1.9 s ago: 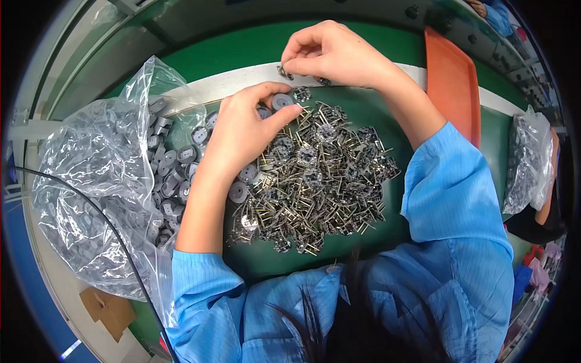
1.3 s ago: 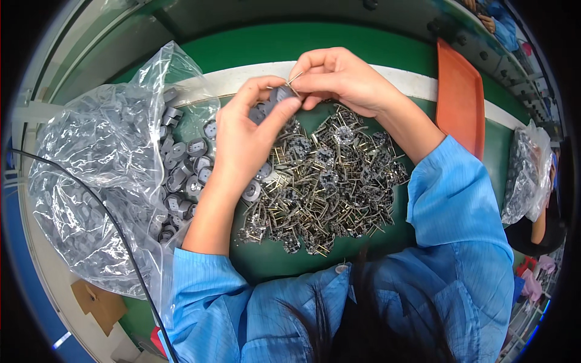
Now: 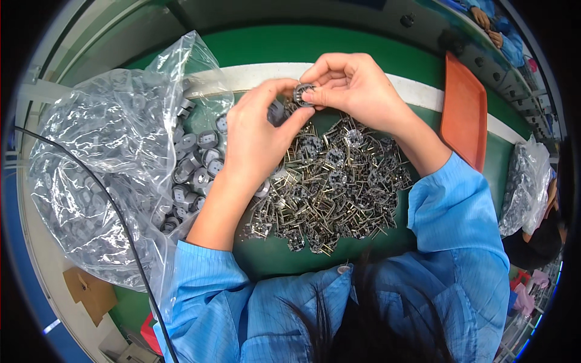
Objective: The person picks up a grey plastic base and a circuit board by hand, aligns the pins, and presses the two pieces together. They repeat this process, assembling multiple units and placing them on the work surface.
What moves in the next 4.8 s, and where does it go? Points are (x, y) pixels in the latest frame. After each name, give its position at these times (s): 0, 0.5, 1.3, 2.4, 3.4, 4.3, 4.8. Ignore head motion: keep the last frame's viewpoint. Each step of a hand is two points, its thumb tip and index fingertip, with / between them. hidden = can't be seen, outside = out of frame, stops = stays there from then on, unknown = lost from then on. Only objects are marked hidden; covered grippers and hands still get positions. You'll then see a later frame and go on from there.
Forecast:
grey plastic base: (304, 95) (315, 21) hidden hidden hidden hidden hidden
round circuit board with pins: (304, 94) (315, 21) hidden hidden hidden hidden hidden
grey plastic base: (276, 112) (273, 102) (268, 89) (287, 98) (304, 102) (303, 59) hidden
round circuit board with pins: (356, 83) (356, 83) (357, 82) (295, 100) (314, 98) (304, 62) hidden
grey plastic base: hidden hidden (257, 102) hidden (293, 116) (289, 109) (289, 106)
round circuit board with pins: hidden hidden (280, 101) hidden hidden (279, 123) (277, 115)
left hand: (306, 106)/(288, 82) (334, 139)/(328, 111) (255, 80)/(273, 71) (302, 108)/(286, 83) (315, 119)/(302, 88) (295, 115)/(281, 89) (293, 114)/(291, 93)
right hand: (306, 95)/(303, 85) (315, 19)/(319, 16) (354, 76)/(363, 75) (298, 97)/(299, 92) (306, 99)/(308, 87) (315, 61)/(314, 53) outside

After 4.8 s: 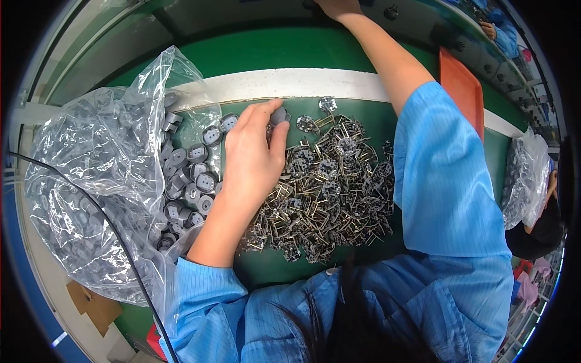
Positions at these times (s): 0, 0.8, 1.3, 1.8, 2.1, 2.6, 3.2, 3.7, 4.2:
grey plastic base: (279, 116) (281, 99) (287, 114) (293, 111) (298, 113) (298, 24) (321, 3) hidden hidden
round circuit board with pins: (328, 104) (334, 98) (286, 113) (293, 111) (298, 112) (297, 25) (321, 3) hidden hidden
round circuit board with pins: (266, 126) (262, 113) (270, 112) (274, 109) (280, 112) hidden hidden hidden hidden
grey plastic base: hidden hidden hidden hidden hidden (245, 123) (245, 123) (236, 79) (236, 86)
grey plastic base: hidden hidden hidden hidden hidden (224, 133) (234, 130) (225, 102) (225, 105)
left hand: (283, 124)/(280, 103) (294, 115)/(282, 86) (297, 121)/(284, 96) (296, 122)/(285, 100) (299, 125)/(289, 104) (311, 127)/(310, 118) (246, 133)/(231, 103) (248, 89)/(240, 77) (242, 93)/(231, 80)
right hand: outside (332, 98)/(341, 89) (289, 108)/(290, 96) (295, 106)/(295, 95) (301, 109)/(302, 98) (302, 22)/(305, 16) outside (268, 139)/(286, 129) (274, 151)/(281, 140)

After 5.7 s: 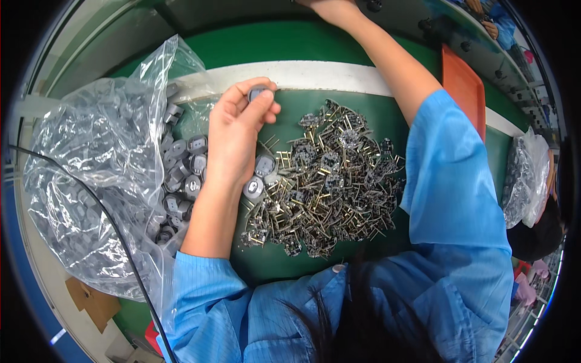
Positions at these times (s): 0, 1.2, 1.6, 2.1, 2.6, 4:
grey plastic base: (258, 94) (244, 82) (280, 102) (285, 104) (281, 99) hidden
round circuit board with pins: (270, 145) (275, 142) (280, 100) (285, 100) (281, 96) hidden
left hand: (268, 94)/(267, 79) (247, 81)/(239, 66) (293, 107)/(273, 82) (297, 113)/(282, 90) (297, 110)/(281, 86) (289, 135)/(283, 119)
right hand: outside (276, 135)/(278, 128) (292, 95)/(278, 87) (293, 92)/(289, 81) (287, 98)/(282, 77) (390, 132)/(380, 120)

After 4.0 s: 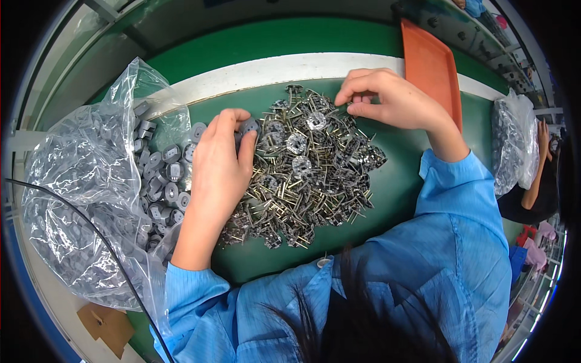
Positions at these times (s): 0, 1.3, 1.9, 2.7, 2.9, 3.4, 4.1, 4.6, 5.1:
grey plastic base: (249, 128) (251, 79) (254, 1) hidden hidden hidden hidden hidden hidden
round circuit board with pins: (350, 104) (250, 84) (254, 1) hidden hidden hidden hidden hidden hidden
grey plastic base: (237, 140) (228, 87) (235, 87) (246, 88) (248, 93) (252, 95) (241, 15) hidden hidden
round circuit board with pins: hidden hidden (297, 92) (306, 89) (283, 79) (250, 93) (240, 15) hidden hidden
grey plastic base: hidden hidden hidden hidden hidden hidden hidden (209, 126) (188, 89)
left hand: (252, 131)/(244, 117) (233, 83)/(235, 77) (224, 84)/(231, 72) (255, 98)/(248, 75) (261, 105)/(248, 78) (263, 105)/(250, 81) (217, 113)/(209, 84) (209, 143)/(199, 119) (176, 99)/(188, 88)
right hand: (353, 111)/(340, 102) (256, 81)/(251, 68) outside (317, 87)/(299, 87) (291, 79)/(284, 72) (251, 91)/(250, 81) (237, 13)/(242, 10) (233, 7)/(237, 8) (231, 171)/(234, 156)

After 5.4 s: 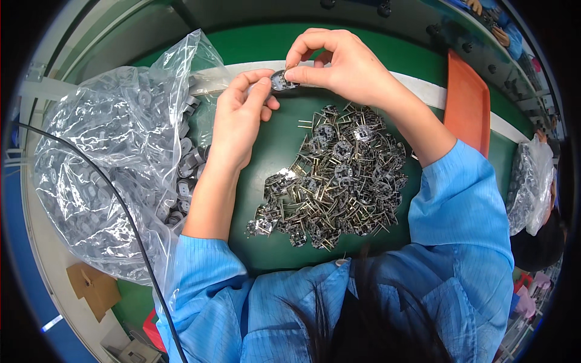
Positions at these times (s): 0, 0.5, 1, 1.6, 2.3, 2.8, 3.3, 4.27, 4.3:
grey plastic base: (281, 82) (291, 79) (296, 5) hidden hidden hidden hidden hidden hidden
round circuit board with pins: (289, 79) (291, 79) (296, 5) hidden hidden hidden hidden hidden hidden
grey plastic base: (250, 92) (275, 85) (270, 79) (270, 77) (290, 88) (298, 97) (298, 95) hidden hidden
round circuit board with pins: hidden hidden hidden hidden (311, 105) (298, 95) (298, 93) hidden hidden
left hand: (267, 79)/(273, 72) (272, 71)/(279, 70) (262, 70)/(261, 70) (261, 75)/(264, 64) (292, 97)/(285, 71) (306, 110)/(296, 85) (309, 107)/(299, 83) (255, 120)/(243, 98) (254, 121)/(241, 99)
right hand: (290, 77)/(294, 67) (295, 76)/(296, 66) (295, 2)/outside (290, 0)/outside (313, 101)/(305, 96) (307, 91)/(307, 85) (308, 93)/(304, 85) (290, 0)/outside outside

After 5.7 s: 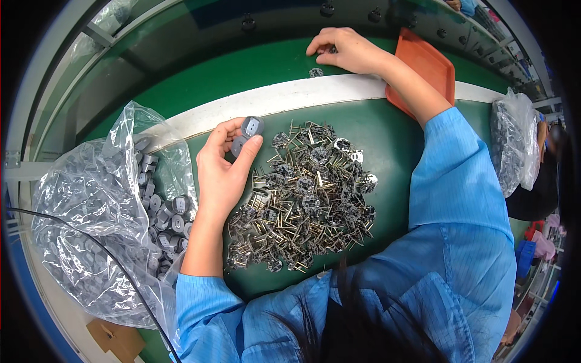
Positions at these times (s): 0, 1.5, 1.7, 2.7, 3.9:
grey plastic base: (251, 127) (254, 130) (243, 123) (215, 114) (202, 124)
grey plastic base: (239, 146) (239, 151) (231, 142) (202, 129) hidden
round circuit board with pins: (316, 73) (331, 58) (297, 80) (240, 89) (224, 123)
left hand: (257, 138)/(247, 122) (257, 146)/(245, 126) (253, 135)/(238, 115) (212, 121)/(208, 106) (191, 117)/(204, 114)
right hand: (319, 59)/(312, 51) (339, 62)/(344, 58) (305, 92)/(303, 82) (237, 87)/(237, 82) (233, 119)/(224, 114)

